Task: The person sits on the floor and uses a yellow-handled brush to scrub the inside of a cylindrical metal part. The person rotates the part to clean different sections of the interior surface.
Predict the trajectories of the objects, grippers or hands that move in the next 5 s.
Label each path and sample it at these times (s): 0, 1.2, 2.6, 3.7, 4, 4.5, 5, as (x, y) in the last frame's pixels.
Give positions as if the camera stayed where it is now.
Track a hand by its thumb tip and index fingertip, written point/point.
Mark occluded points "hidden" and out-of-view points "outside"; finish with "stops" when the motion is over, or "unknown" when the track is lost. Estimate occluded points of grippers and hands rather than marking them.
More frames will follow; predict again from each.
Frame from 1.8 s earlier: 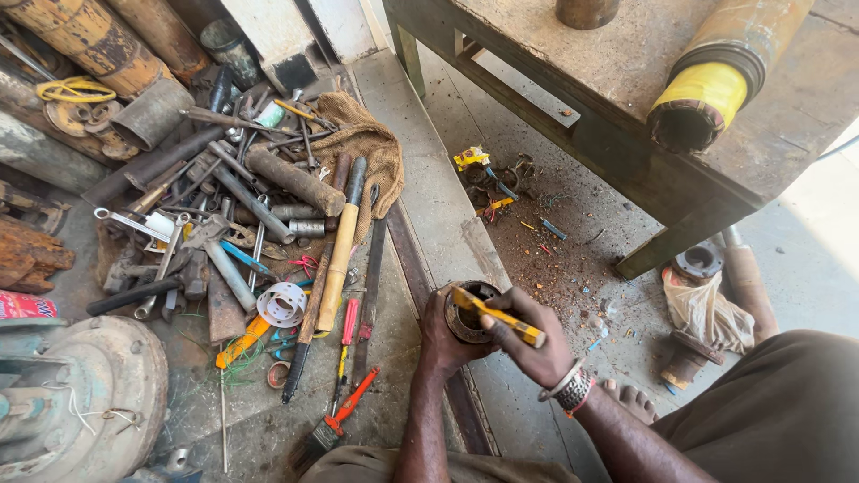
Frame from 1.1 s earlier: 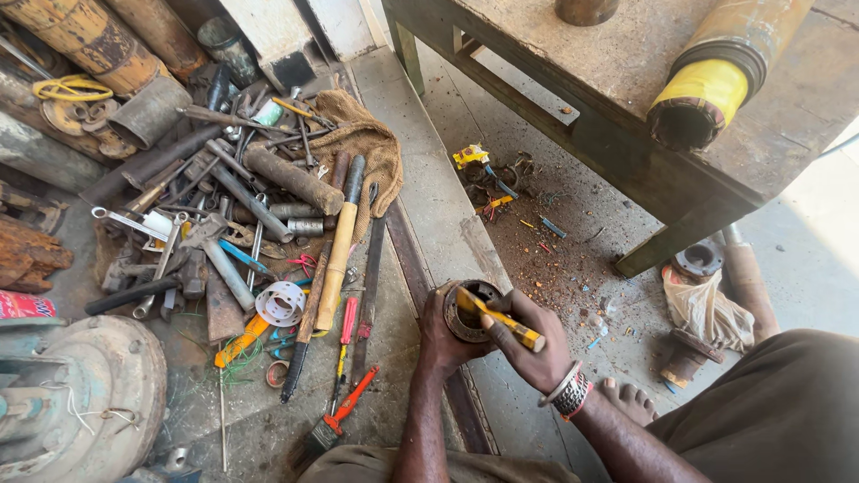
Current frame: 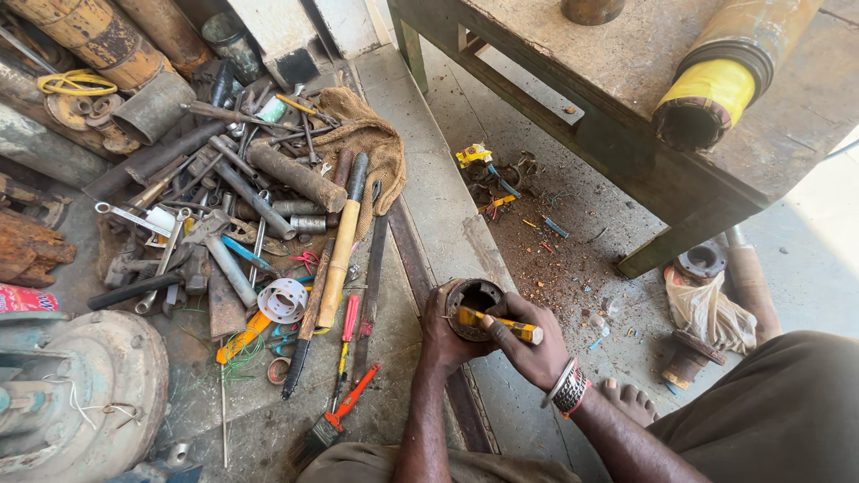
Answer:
left hand: (500, 340)/(458, 278) (471, 351)/(448, 298) (497, 346)/(449, 281) stops
right hand: (482, 323)/(490, 318) (493, 309)/(496, 313) (489, 334)/(494, 329) (485, 324)/(491, 317) (479, 324)/(486, 314) (485, 318)/(490, 319) (489, 309)/(492, 310)

